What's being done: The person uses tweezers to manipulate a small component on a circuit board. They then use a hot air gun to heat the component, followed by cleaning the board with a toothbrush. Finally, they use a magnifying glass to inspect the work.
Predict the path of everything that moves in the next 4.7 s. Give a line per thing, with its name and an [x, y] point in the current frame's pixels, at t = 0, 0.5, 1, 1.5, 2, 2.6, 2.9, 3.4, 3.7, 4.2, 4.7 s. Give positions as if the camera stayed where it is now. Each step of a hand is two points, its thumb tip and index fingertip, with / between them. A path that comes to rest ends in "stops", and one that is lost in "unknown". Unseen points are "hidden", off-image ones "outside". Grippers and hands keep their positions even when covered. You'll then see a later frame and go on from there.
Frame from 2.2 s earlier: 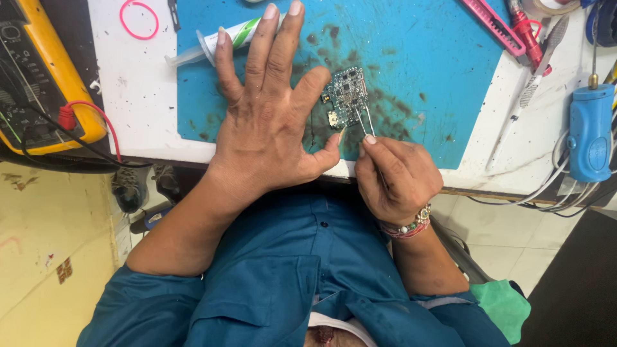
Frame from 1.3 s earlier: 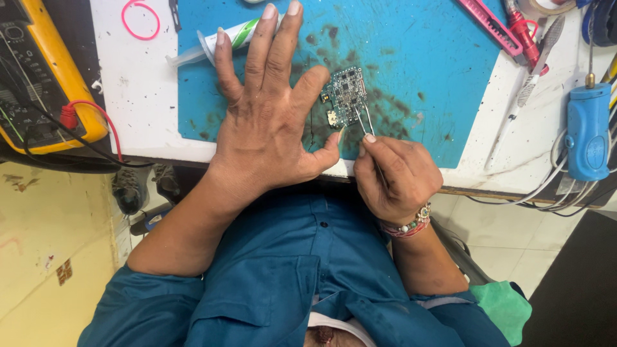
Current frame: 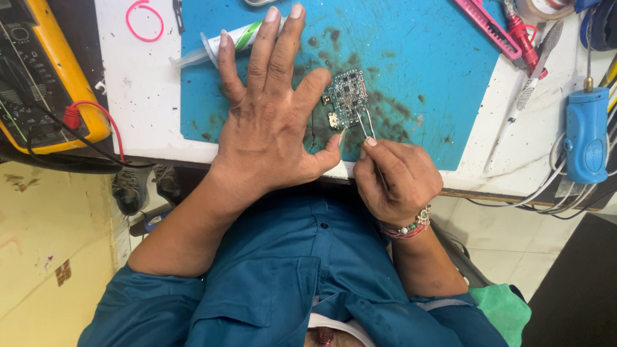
left hand: [335, 135]/[319, 85] [336, 137]/[320, 85] [335, 136]/[319, 87] [335, 136]/[320, 84] [336, 134]/[320, 86] [337, 135]/[319, 87] [338, 134]/[319, 86] [338, 134]/[319, 85] [335, 134]/[319, 85] [9, 183]/[66, 151] outside

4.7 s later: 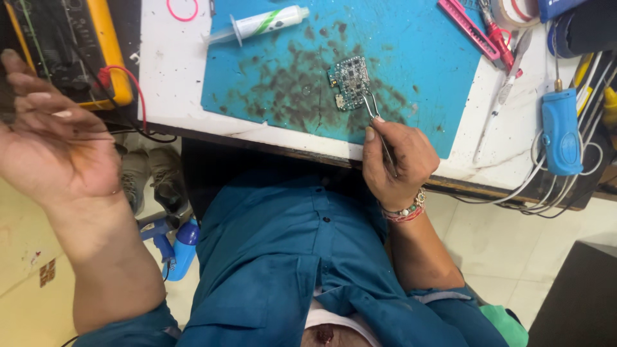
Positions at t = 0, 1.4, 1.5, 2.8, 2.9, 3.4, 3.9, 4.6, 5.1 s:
black and yellow hot air gun: hidden hidden [128, 21] [328, 12] stops

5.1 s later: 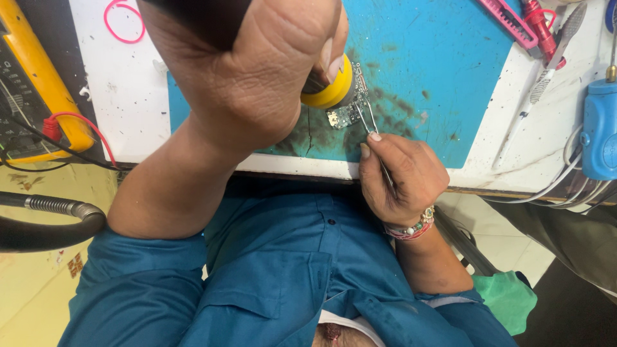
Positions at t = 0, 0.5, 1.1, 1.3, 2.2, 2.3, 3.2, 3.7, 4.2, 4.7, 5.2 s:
metal tweezers: [376, 145] [375, 144] [374, 143] [374, 143] [387, 140] [386, 140] [396, 141] [391, 148] [389, 148] [383, 142] [385, 140]
small green circuit board: [353, 99] [353, 99] [353, 99] [353, 99] [353, 99] [353, 99] [353, 99] [353, 99] [353, 99] [334, 96] [340, 88]
black and yellow hot air gun: [277, 48] [275, 47] [274, 46] [275, 46] [275, 31] [274, 30] [242, 35] hidden hidden hidden hidden
left hand: outside/[336, 22] outside/[330, 31] outside/[340, 21] outside/[342, 18] outside/[319, 20] outside/[320, 18] outside/[301, 4] unknown
right hand: [368, 142]/[373, 135] [367, 141]/[372, 134] [367, 140]/[372, 133] [368, 140]/[372, 134] [379, 137]/[387, 130] [378, 137]/[388, 130] [386, 139]/[397, 132] [380, 145]/[390, 138] [379, 145]/[390, 139] [375, 142]/[385, 132] [377, 137]/[386, 129]

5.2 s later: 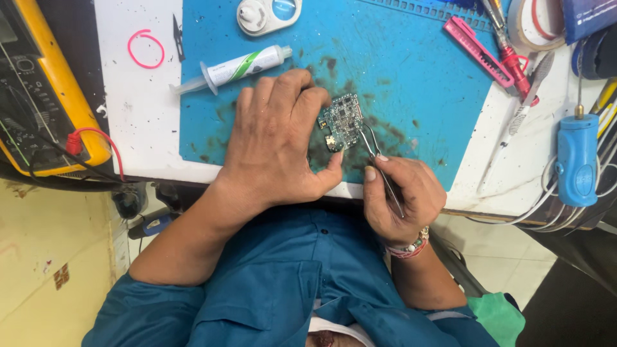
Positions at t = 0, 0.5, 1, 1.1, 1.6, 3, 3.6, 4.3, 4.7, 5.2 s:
right hand: [374, 164]/[382, 157] [371, 165]/[378, 159] [367, 166]/[374, 161] stops

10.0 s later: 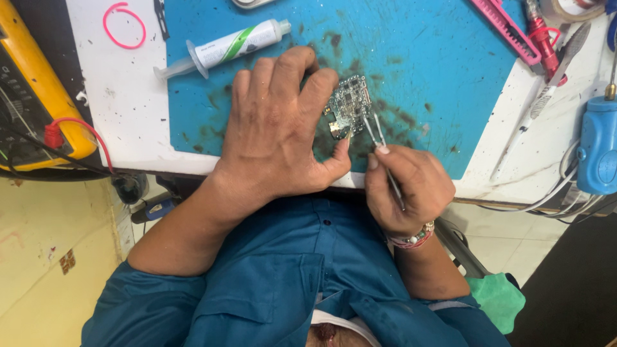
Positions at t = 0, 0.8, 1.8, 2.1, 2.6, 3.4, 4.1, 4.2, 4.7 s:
metal tweezers: [384, 158] [440, 162] stops
small green circuit board: [349, 106] [344, 120] [342, 117] [343, 116] [339, 116] [348, 122] stops
grey and white toothbrush: [540, 102] [542, 109] [376, 160] [377, 162] [380, 161] [410, 135] [411, 131] [412, 127] [404, 129]
left hand: [340, 144]/[328, 78] [335, 158]/[323, 92] [339, 157]/[326, 87] [338, 158]/[326, 86] [337, 157]/[324, 86] [341, 157]/[328, 87] [335, 160]/[330, 96] stops
right hand: [377, 152]/[384, 147] [529, 113]/[562, 99] [373, 172]/[371, 148] [372, 176]/[369, 148] [374, 170]/[374, 147] [406, 134]/[414, 116] [409, 129]/[401, 126] [403, 129]/[395, 127] [397, 126]/[379, 125]

